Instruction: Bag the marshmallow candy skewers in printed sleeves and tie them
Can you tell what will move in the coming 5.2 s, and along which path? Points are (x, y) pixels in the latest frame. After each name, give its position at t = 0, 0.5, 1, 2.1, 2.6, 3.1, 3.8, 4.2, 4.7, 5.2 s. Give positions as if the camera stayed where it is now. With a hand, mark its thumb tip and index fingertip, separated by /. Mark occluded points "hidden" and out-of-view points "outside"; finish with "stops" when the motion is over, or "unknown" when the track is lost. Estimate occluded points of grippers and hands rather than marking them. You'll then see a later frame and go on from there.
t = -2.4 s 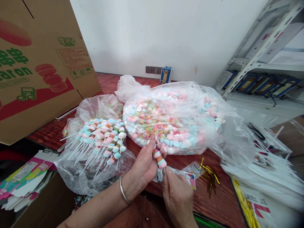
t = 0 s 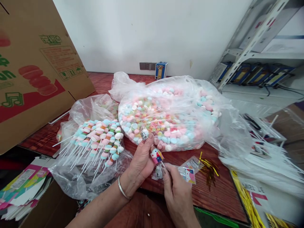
pastel marshmallow skewer: (154, 152) (166, 151) (172, 155) (163, 160) (165, 159) (166, 161) (197, 172) (200, 169) (194, 161) (189, 160)
clear printed sleeve: (152, 146) (165, 146) (171, 153) (163, 159) (165, 159) (167, 161) (198, 172) (201, 169) (195, 161) (191, 160)
gold twist tie: hidden hidden hidden hidden (209, 166) (209, 173) (197, 171) (188, 169) (186, 167) (184, 170)
left hand: (156, 136)/(155, 138) (172, 155)/(178, 158) (177, 164)/(179, 160) (163, 170)/(161, 173) (163, 167)/(161, 171) (164, 170)/(163, 173) (180, 176)/(186, 176) (183, 170)/(188, 169) (181, 166)/(183, 164) (176, 165)/(179, 165)
right hand: (166, 171)/(161, 169) (171, 164)/(167, 166) (175, 172)/(170, 171) (201, 153)/(199, 153) (214, 170)/(210, 171) (211, 179)/(209, 182) (195, 183)/(191, 178) (190, 179)/(187, 176) (190, 172)/(186, 180) (195, 182)/(191, 188)

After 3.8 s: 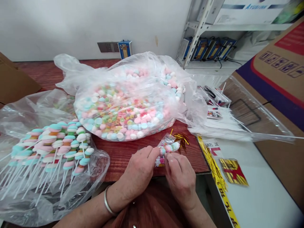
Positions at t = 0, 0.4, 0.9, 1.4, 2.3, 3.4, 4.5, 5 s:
pastel marshmallow skewer: (168, 149) (170, 145) (165, 139) (161, 140) (163, 143) (159, 135) (165, 139) (168, 142)
clear printed sleeve: (169, 148) (171, 145) (166, 139) (163, 139) (164, 142) (159, 134) (166, 138) (169, 141)
gold twist tie: (169, 147) (160, 149) (159, 147) (158, 150) (158, 152) (160, 150) (160, 151) (158, 149)
left hand: (154, 157)/(160, 155) (156, 151)/(160, 148) (154, 148)/(156, 145) (151, 148)/(154, 147) (152, 149)/(156, 149) (159, 151)/(156, 148) (162, 150)/(162, 153) (156, 152)/(158, 145)
right hand: (167, 158)/(163, 155) (162, 157)/(159, 155) (162, 151)/(160, 158) (167, 158)/(164, 164) (162, 157)/(161, 161) (168, 153)/(162, 153) (170, 153)/(168, 153) (162, 152)/(161, 155)

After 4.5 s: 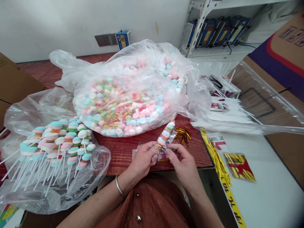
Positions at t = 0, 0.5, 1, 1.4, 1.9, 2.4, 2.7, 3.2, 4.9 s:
pastel marshmallow skewer: (165, 134) (169, 138) (167, 135) (167, 132) (158, 129) (164, 131) (165, 132) (161, 129) (159, 153)
clear printed sleeve: (166, 133) (170, 136) (168, 134) (168, 130) (158, 127) (165, 130) (166, 131) (162, 128) (160, 151)
gold twist tie: (161, 146) (159, 145) (158, 144) (158, 143) (154, 143) (158, 146) (156, 145) (155, 142) (157, 172)
left hand: (162, 145)/(163, 148) (156, 148)/(158, 140) (158, 142)/(158, 143) (160, 145)/(161, 144) (157, 142)/(160, 145) (159, 145)/(164, 145) (156, 145)/(164, 140) (158, 143)/(164, 141) (145, 153)/(165, 140)
right hand: (171, 149)/(169, 149) (163, 148)/(161, 151) (162, 144)/(162, 148) (161, 144)/(159, 146) (155, 147)/(158, 147) (160, 143)/(159, 149) (158, 146)/(156, 147) (157, 144)/(156, 148) (161, 169)/(160, 175)

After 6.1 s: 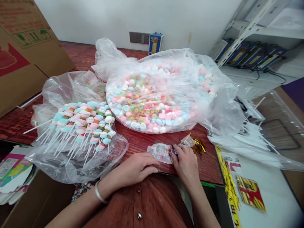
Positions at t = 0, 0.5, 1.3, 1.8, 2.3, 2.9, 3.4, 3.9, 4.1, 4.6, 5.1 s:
clear printed sleeve: (162, 151) (164, 148) (159, 143) (157, 146) (156, 145) (156, 144) (156, 146) (156, 147) (155, 146) (145, 151) (54, 176)
left hand: (157, 168)/(164, 168) (170, 158)/(171, 152) (161, 142)/(157, 142) (156, 139)/(152, 143) (152, 138)/(150, 142) (152, 138)/(151, 141) (159, 143)/(159, 142) (157, 143)/(154, 146) (153, 141)/(151, 143) (140, 143)/(138, 148) (39, 154)/(32, 162)
right hand: (174, 151)/(173, 146) (175, 149)/(170, 146) (170, 147)/(168, 152) (173, 145)/(169, 154) (172, 155)/(169, 146) (171, 153)/(169, 146) (165, 151)/(159, 151) (164, 152)/(162, 153) (161, 154)/(163, 148) (169, 152)/(164, 142) (70, 121)/(72, 131)

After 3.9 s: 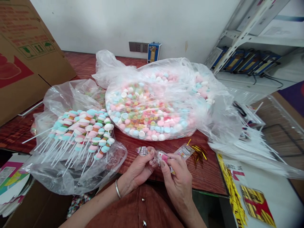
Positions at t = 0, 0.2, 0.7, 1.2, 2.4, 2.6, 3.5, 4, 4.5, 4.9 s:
clear printed sleeve: (155, 155) (154, 155) (141, 160) (36, 190) (151, 142) (162, 145) (160, 150) (162, 148) (164, 149) (155, 144)
pastel marshmallow skewer: hidden hidden hidden (76, 122) (172, 161) (189, 168) (185, 171) (183, 172) (185, 170) (169, 166)
left hand: (156, 151)/(152, 155) (152, 150)/(150, 151) (138, 153)/(137, 157) (34, 168)/(27, 176) (152, 136)/(147, 139) (162, 141)/(157, 141) (162, 144)/(157, 145) (166, 143)/(161, 144) (167, 143)/(163, 144) (160, 136)/(158, 135)
right hand: (163, 161)/(161, 162) (160, 164)/(162, 157) (167, 163)/(162, 151) (68, 131)/(70, 141) unknown

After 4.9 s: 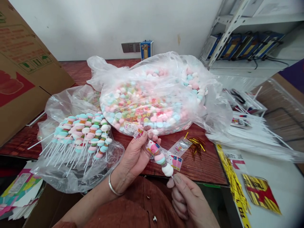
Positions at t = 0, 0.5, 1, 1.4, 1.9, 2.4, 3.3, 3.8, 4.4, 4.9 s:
clear printed sleeve: (145, 139) (142, 137) (141, 139) (141, 138) (141, 134) (143, 133) (145, 130) (148, 131) (144, 132) (149, 132)
pastel marshmallow skewer: (161, 159) (154, 154) (151, 152) (149, 152) (150, 147) (150, 147) (152, 144) (155, 142) (154, 143) (155, 140)
left hand: (149, 131)/(148, 130) (147, 129)/(145, 131) (144, 128)/(146, 132) (142, 127)/(146, 132) (144, 128)/(149, 135) (144, 127)/(150, 133) (145, 127)/(153, 133) (149, 128)/(157, 130) (145, 121)/(149, 124) (155, 132)/(162, 133)
right hand: (175, 175)/(168, 186) (168, 173)/(164, 174) (162, 167)/(160, 176) (159, 171)/(157, 173) (159, 165)/(155, 162) (159, 165)/(155, 162) (161, 165)/(157, 161) (164, 157)/(162, 164) (169, 164)/(166, 161) (164, 155)/(161, 164)

